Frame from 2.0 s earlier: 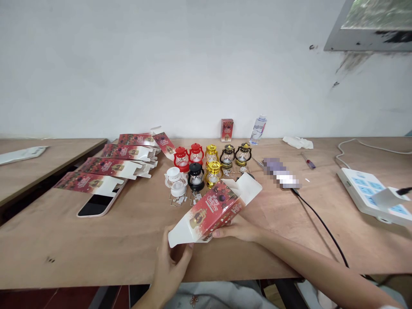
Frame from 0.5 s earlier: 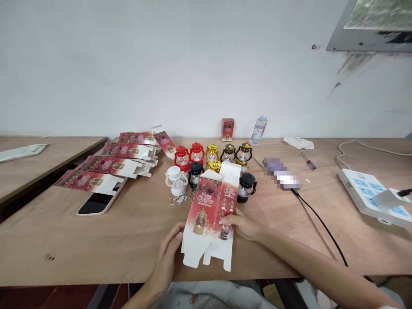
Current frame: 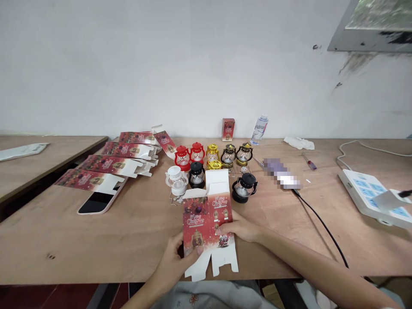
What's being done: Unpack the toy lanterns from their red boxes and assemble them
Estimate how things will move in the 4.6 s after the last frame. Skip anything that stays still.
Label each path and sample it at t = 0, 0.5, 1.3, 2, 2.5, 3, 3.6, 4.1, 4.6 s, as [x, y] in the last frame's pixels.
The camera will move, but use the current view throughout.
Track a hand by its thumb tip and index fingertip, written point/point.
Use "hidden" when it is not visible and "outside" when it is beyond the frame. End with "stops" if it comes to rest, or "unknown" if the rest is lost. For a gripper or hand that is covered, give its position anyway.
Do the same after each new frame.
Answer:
red Christmas lantern box: [207, 225] [204, 223] [89, 141] [121, 138] [130, 137] stops
black toy lantern: [244, 188] [244, 188] [244, 188] [244, 188] [244, 188] [239, 188] [216, 194] [212, 193] [211, 195]
left hand: [204, 244]/[203, 240] [205, 241]/[199, 252] [106, 163]/[94, 175] unknown
right hand: [217, 236]/[210, 221] [214, 235]/[205, 225] [216, 215]/[205, 230] [216, 219]/[206, 232] [225, 214]/[220, 213] [232, 191]/[234, 177] [232, 204]/[235, 206] [231, 205]/[231, 209] [240, 194]/[240, 201]

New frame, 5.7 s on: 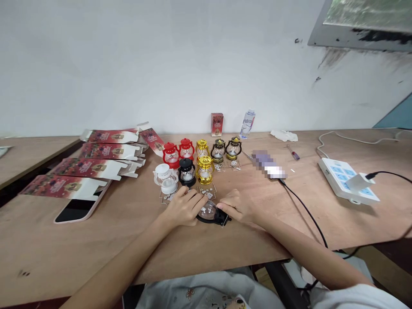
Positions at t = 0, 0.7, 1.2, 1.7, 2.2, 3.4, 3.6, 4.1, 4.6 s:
black toy lantern: [211, 213] [211, 217] [210, 205] [189, 183] [191, 181] [200, 189] [190, 185] [195, 188] [201, 194]
small white battery cover: hidden hidden hidden hidden hidden hidden [201, 194] [201, 197] [206, 204]
left hand: [199, 206]/[207, 199] [203, 209]/[209, 202] [198, 205]/[205, 194] [198, 190]/[192, 179] [200, 186]/[202, 187] [203, 192]/[212, 203] [193, 186]/[206, 192] [194, 184]/[209, 195] [203, 188]/[216, 200]
right hand: [218, 206]/[231, 214] [213, 215]/[226, 221] [225, 199]/[238, 210] [225, 180]/[225, 185] [219, 191]/[220, 194] [214, 205]/[211, 208] [218, 205]/[216, 209] [224, 187]/[222, 187] [215, 205]/[211, 202]

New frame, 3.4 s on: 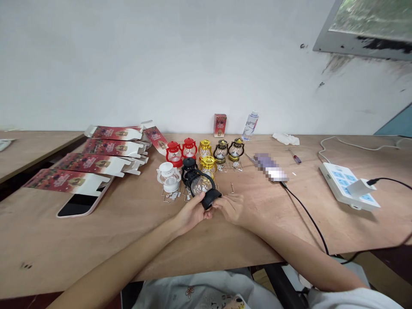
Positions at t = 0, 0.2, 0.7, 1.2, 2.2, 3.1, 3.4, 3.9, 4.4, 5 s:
black toy lantern: [203, 189] [194, 185] [198, 187] [204, 193] [204, 193] [201, 189] [201, 190] [205, 193] stops
small white battery cover: hidden [204, 193] [204, 197] [209, 204] [210, 203] [226, 184] stops
left hand: [206, 192]/[214, 203] [196, 185]/[209, 192] [197, 184]/[212, 194] [206, 188]/[218, 200] unknown
right hand: [217, 205]/[213, 208] [221, 205]/[218, 209] [226, 188]/[223, 188] [218, 205]/[214, 202] [216, 205]/[212, 203] [231, 184]/[230, 187] [227, 182]/[226, 183] [217, 206]/[212, 207] [216, 204]/[213, 204] [216, 203]/[212, 204]

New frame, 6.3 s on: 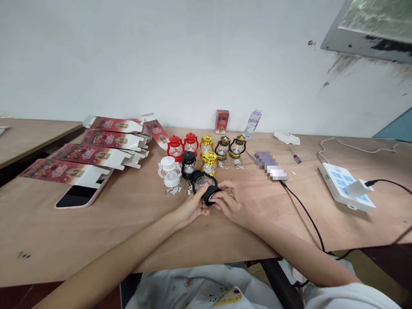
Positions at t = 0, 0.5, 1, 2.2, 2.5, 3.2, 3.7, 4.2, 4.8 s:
left hand: [208, 183]/[214, 197] [208, 182]/[214, 195] [207, 182]/[215, 197] [204, 179]/[214, 195] [202, 179]/[213, 193] [205, 182]/[217, 193] [221, 197]/[215, 187] [199, 177]/[212, 189] [205, 184]/[220, 199]
right hand: [217, 197]/[214, 198] [217, 196]/[214, 197] [215, 196]/[215, 197] [221, 196]/[216, 197] [231, 176]/[230, 179] [220, 185]/[218, 194] [215, 191]/[207, 193] [223, 185]/[219, 189] [228, 176]/[226, 177]

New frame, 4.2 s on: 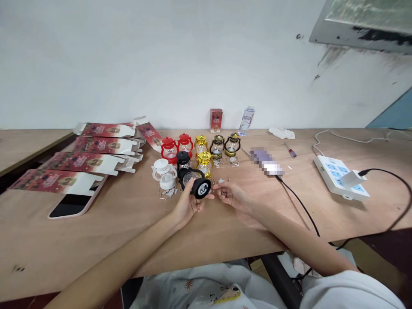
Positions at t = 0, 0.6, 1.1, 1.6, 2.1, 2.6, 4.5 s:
black toy lantern: [196, 184] [206, 190] [204, 189] [203, 188] [203, 189] [202, 189] [200, 188]
left hand: [194, 178]/[207, 189] [200, 185]/[215, 199] [198, 182]/[213, 197] [195, 182]/[210, 198] [196, 181]/[212, 199] [196, 182]/[210, 197] [200, 181]/[211, 198]
right hand: [218, 184]/[215, 188] [223, 175]/[222, 176] [222, 181]/[217, 175] [219, 182]/[215, 173] [213, 191]/[208, 182] [213, 195]/[213, 190] [215, 198]/[208, 195]

